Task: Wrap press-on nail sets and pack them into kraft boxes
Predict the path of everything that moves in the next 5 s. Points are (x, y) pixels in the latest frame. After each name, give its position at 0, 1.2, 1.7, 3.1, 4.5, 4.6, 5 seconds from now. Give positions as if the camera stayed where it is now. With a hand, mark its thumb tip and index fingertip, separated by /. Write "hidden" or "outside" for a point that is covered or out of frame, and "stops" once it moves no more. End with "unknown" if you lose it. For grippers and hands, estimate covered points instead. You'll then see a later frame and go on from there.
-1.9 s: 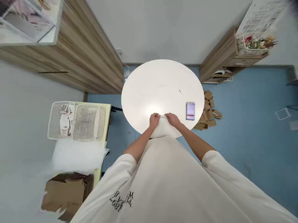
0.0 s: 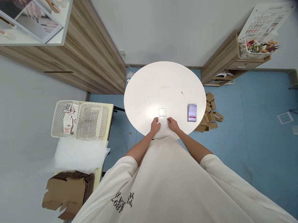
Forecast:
press-on nail set card: hidden hidden hidden (63, 123) (138, 112) (145, 113) (161, 119)
left hand: (160, 124)/(159, 118) (122, 123)/(122, 119) (75, 132)/(75, 127) (70, 120)/(65, 119) (135, 115)/(135, 110) (142, 116)/(141, 111) (157, 120)/(157, 115)
right hand: (169, 122)/(167, 119) (139, 117)/(135, 117) (88, 125)/(86, 125) (76, 121)/(75, 122) (142, 113)/(144, 111) (149, 114)/(150, 112) (166, 119)/(165, 119)

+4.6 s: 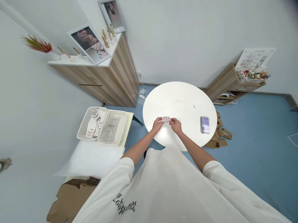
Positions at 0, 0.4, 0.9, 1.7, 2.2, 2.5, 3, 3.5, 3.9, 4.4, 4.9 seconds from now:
clear plastic hinged case: (178, 121) (178, 121) (178, 121) (177, 125) (177, 125) (177, 125) (176, 128) (176, 128) (173, 128) (160, 122) (160, 122)
press-on nail set card: (166, 120) (179, 127) (178, 128) (178, 128) (178, 128) (178, 128) (177, 127) (176, 128) (173, 128) (160, 122) (160, 122)
left hand: (164, 122)/(163, 118) (176, 128)/(175, 124) (177, 131)/(174, 127) (175, 125)/(173, 121) (175, 124)/(174, 119) (175, 123)/(174, 118) (172, 131)/(174, 127) (173, 140)/(176, 134) (169, 140)/(173, 135) (155, 133)/(159, 129) (154, 137)/(158, 130)
right hand: (171, 121)/(170, 120) (183, 128)/(182, 128) (181, 130)/(180, 130) (184, 126)/(182, 123) (182, 124)/(182, 120) (182, 124)/(182, 119) (183, 131)/(181, 126) (181, 138)/(178, 131) (177, 138)/(175, 131) (161, 133)/(162, 125) (163, 139)/(164, 129)

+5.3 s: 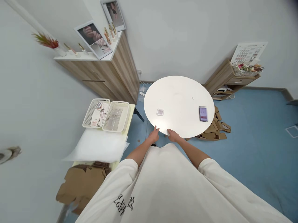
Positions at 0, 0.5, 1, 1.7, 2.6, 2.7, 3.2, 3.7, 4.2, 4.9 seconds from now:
white foam wrapping sheet: hidden hidden hidden (94, 149) (93, 149) (92, 149) (96, 151) (121, 145) (145, 130) (166, 122)
left hand: (159, 136)/(160, 128) (157, 154)/(157, 146) (129, 157)/(130, 151) (112, 155)/(113, 149) (112, 157)/(116, 151) (112, 157)/(116, 151) (113, 154)/(117, 148) (127, 150)/(131, 145) (152, 133)/(151, 126) (165, 129)/(164, 125)
right hand: (169, 136)/(168, 129) (168, 149)/(165, 144) (145, 154)/(142, 149) (124, 154)/(123, 150) (119, 153)/(119, 148) (118, 153)/(118, 148) (123, 147)/(123, 145) (145, 140)/(144, 133) (168, 122)/(167, 116) (185, 119)/(183, 115)

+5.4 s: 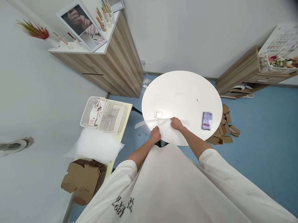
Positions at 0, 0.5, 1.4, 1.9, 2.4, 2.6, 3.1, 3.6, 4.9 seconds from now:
white foam wrapping sheet: (164, 129) (169, 125) (170, 117) (169, 114) (169, 115) (169, 114) (171, 113) (174, 110) (174, 114)
left hand: (159, 133)/(160, 128) (165, 122)/(166, 113) (172, 120)/(176, 111) (170, 130)/(174, 123) (167, 134)/(171, 126) (168, 133)/(171, 125) (167, 129)/(172, 122) (168, 120)/(173, 114) (156, 117)/(159, 113)
right hand: (172, 123)/(170, 119) (182, 117)/(180, 114) (186, 125)/(185, 121) (185, 126)/(184, 122) (179, 130)/(179, 125) (180, 130)/(180, 125) (179, 129)/(179, 125) (178, 122)/(179, 120) (176, 124)/(174, 120)

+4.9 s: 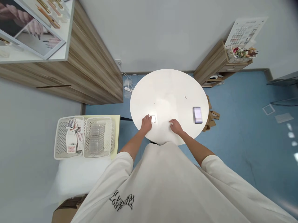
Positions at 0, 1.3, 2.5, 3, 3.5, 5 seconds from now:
clear plastic hinged case: (152, 119) (167, 119) hidden hidden hidden hidden
press-on nail set card: (152, 119) (168, 119) hidden hidden hidden hidden
left hand: (150, 124)/(152, 118) (167, 122)/(169, 117) (165, 119)/(167, 117) (167, 122)/(170, 117) (168, 127)/(169, 122) (167, 124)/(170, 117)
right hand: (172, 125)/(169, 122) (177, 129)/(174, 128) (176, 118)/(175, 119) (176, 117)/(175, 115) (174, 126)/(170, 121) (172, 122)/(171, 117)

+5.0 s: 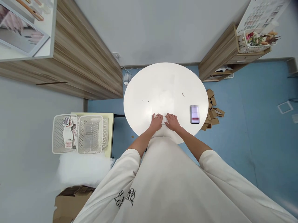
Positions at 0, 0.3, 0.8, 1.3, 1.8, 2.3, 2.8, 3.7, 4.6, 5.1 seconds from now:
white foam wrapping sheet: (164, 114) (164, 117) (163, 117) (165, 118) (165, 118) (166, 119) (167, 118) (168, 119) (163, 115) (161, 117)
left hand: (160, 124)/(164, 117) (164, 128)/(163, 124) (159, 125)/(162, 117) (162, 127)/(162, 119) (161, 124)/(164, 117) (162, 126)/(164, 118) (162, 121)/(166, 114) (163, 124)/(168, 117) (160, 124)/(165, 116) (156, 120)/(152, 116)
right hand: (166, 122)/(165, 117) (166, 128)/(164, 124) (165, 121)/(165, 118) (167, 126)/(166, 120) (167, 121)/(165, 117) (169, 125)/(168, 119) (169, 120)/(167, 114) (172, 118)/(175, 117) (167, 120)/(165, 117) (166, 124)/(165, 117)

